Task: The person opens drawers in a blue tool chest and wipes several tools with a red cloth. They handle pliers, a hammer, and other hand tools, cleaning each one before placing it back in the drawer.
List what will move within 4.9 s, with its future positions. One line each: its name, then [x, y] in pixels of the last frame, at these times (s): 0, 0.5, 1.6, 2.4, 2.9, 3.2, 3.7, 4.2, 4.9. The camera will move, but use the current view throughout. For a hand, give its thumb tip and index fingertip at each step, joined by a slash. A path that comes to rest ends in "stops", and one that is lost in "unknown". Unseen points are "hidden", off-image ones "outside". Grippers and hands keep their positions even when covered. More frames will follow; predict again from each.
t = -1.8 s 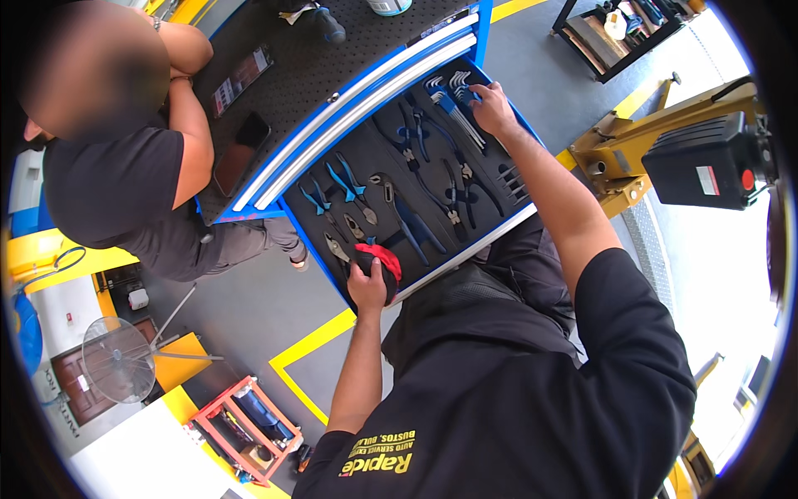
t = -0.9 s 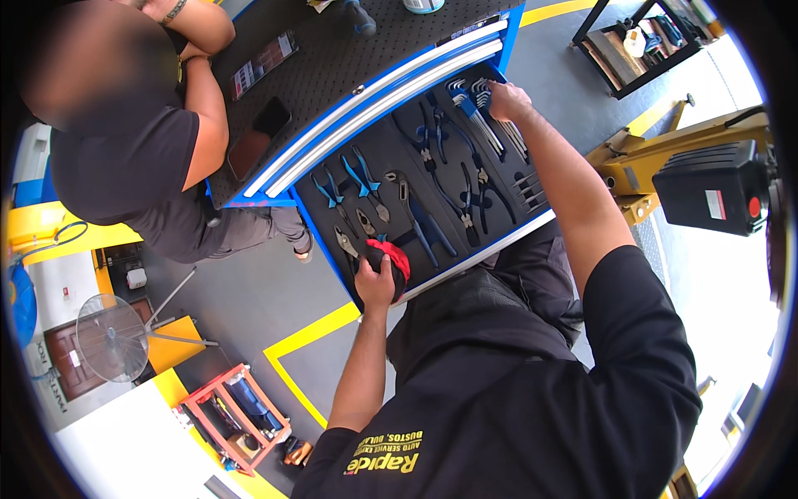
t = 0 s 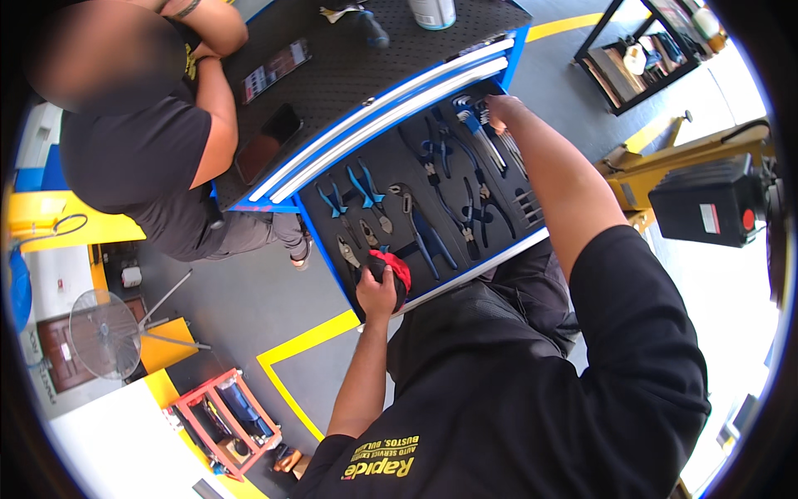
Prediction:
red and black cloth: [389, 274] [388, 272] [381, 264] [389, 276] [383, 236] [432, 254] [421, 204] [457, 258] [383, 247]
left hand: [389, 265]/[378, 265] [385, 264]/[374, 265] [386, 263]/[366, 263] [392, 275]/[375, 273] [384, 244]/[379, 235] [429, 272]/[433, 255] [418, 216]/[416, 201] [452, 267]/[458, 255] [380, 268]/[381, 258]
right hand: [500, 130]/[485, 102] [494, 132]/[489, 107] [548, 229]/[543, 235] [551, 188]/[555, 176] [520, 204]/[520, 195] [524, 205]/[524, 198] [520, 207]/[521, 203] [522, 207]/[522, 205] [526, 205]/[526, 202]

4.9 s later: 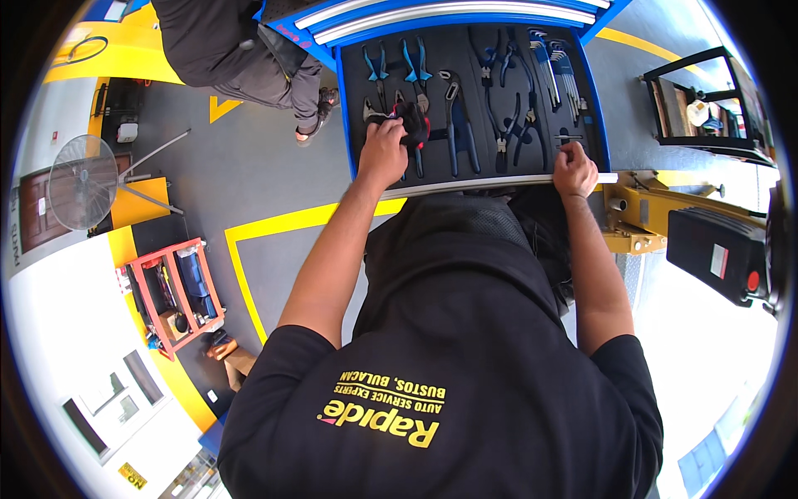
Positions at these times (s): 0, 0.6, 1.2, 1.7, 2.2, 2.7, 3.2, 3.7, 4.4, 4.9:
red and black cloth: [410, 125] [366, 118] [403, 167] [421, 130] [407, 155] [422, 130] [425, 126] [426, 131] [424, 108] [430, 109]
left hand: [398, 144]/[403, 135] [363, 127]/[360, 120] [393, 165]/[391, 156] [414, 152]/[420, 130] [393, 157]/[388, 157] [418, 134]/[403, 118] [414, 126]/[408, 124] [413, 129]/[408, 130] [415, 95]/[402, 91] [412, 95]/[404, 89]

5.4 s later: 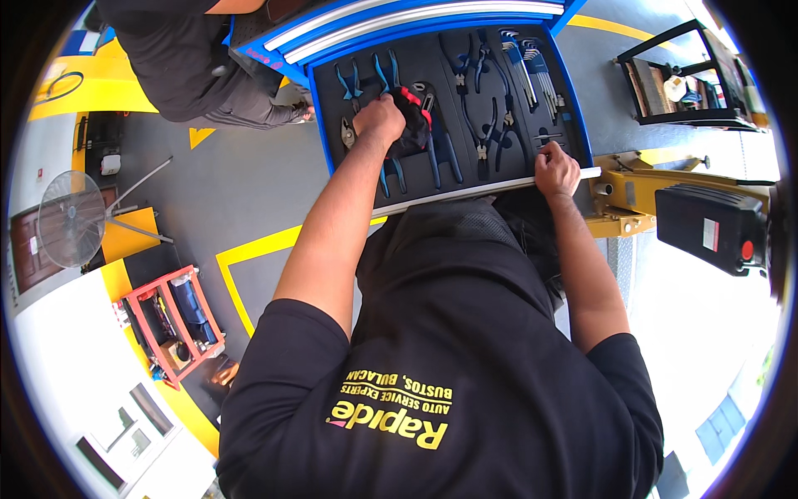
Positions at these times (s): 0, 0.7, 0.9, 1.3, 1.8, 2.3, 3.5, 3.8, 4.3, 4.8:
red and black cloth: [410, 119] [358, 153] [400, 115] [403, 125] [353, 123] [367, 133] [400, 151] [393, 156] [388, 172] [331, 174]
left hand: [389, 112]/[385, 104] [347, 142]/[335, 147] [389, 106]/[371, 103] [399, 118]/[393, 111] [345, 113]/[339, 109] [359, 131]/[359, 125] [395, 143]/[380, 134] [393, 154]/[380, 140] [401, 181]/[394, 169] [323, 165]/[313, 163]

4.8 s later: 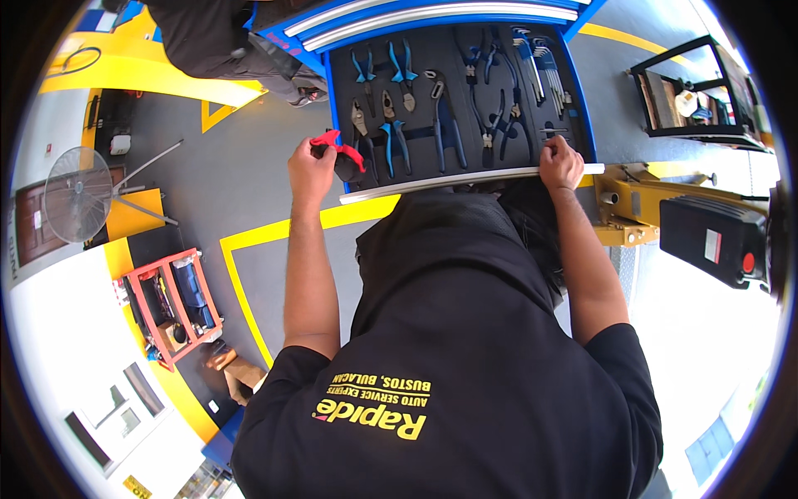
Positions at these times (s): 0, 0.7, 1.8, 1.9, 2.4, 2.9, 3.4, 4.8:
red and black cloth: [339, 155] [381, 151] [397, 152] [397, 153] [405, 137] [418, 165] [415, 138] [364, 158]
left hand: [333, 146]/[322, 144] [376, 151]/[362, 144] [398, 158]/[382, 144] [398, 162]/[382, 148] [399, 129]/[391, 118] [415, 167]/[410, 158] [404, 129]/[402, 118] [367, 136]/[357, 130]

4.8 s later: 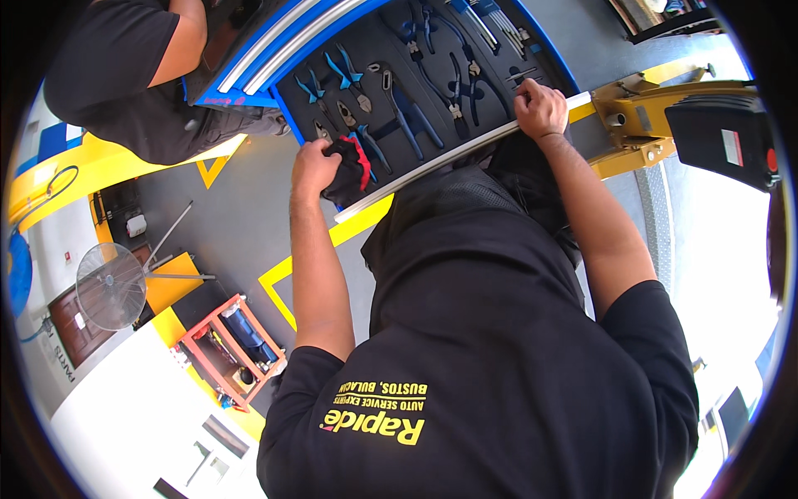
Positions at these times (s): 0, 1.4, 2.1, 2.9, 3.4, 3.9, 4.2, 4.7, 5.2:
red and black cloth: [347, 170] [372, 140] [372, 132] [368, 123] [372, 122] [370, 142] [381, 152] [457, 149] [503, 99]
left hand: [340, 148]/[330, 146] [371, 127]/[361, 124] [371, 123]/[363, 122] [366, 119]/[358, 116] [371, 116]/[365, 114] [374, 145]/[366, 139] [389, 152]/[373, 147] [429, 149]/[425, 130] [347, 192]/[345, 188]
right hand: [522, 94]/[524, 93] [521, 94]/[524, 94] [522, 94]/[525, 94] [524, 88]/[525, 89] [526, 87]/[526, 87] [523, 87]/[524, 86] [483, 99]/[484, 89] [463, 118]/[440, 129] [510, 115]/[503, 94]

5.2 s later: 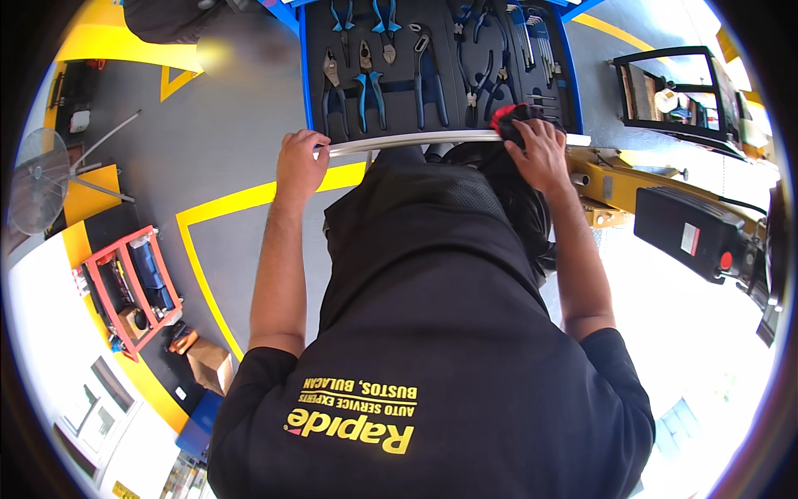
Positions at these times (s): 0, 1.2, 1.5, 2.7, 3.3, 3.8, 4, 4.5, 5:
red and black cloth: [517, 124] [499, 127] [579, 129] [398, 134] [365, 137] [556, 121] [574, 124] [573, 151] [585, 206]
blue tool drawer with pliers and hex keys: [438, 62] [438, 62] [438, 62] [438, 62] [438, 62] [438, 62] [438, 62] [451, 66] [454, 24]
left hand: [325, 147]/[324, 141] [321, 117]/[314, 132] [319, 118]/[314, 132] [252, 174]/[265, 183] [308, 192]/[311, 201] [329, 152]/[332, 156] [332, 144]/[339, 143] [324, 127]/[332, 124] [316, 10]/[319, 11]
right hand: [518, 140]/[520, 119] [510, 144]/[505, 123] [586, 143]/[582, 129] [401, 136]/[403, 125] [366, 137]/[368, 125] [557, 132]/[562, 119] [574, 134]/[578, 122] [591, 152]/[590, 147] [604, 194]/[602, 192]

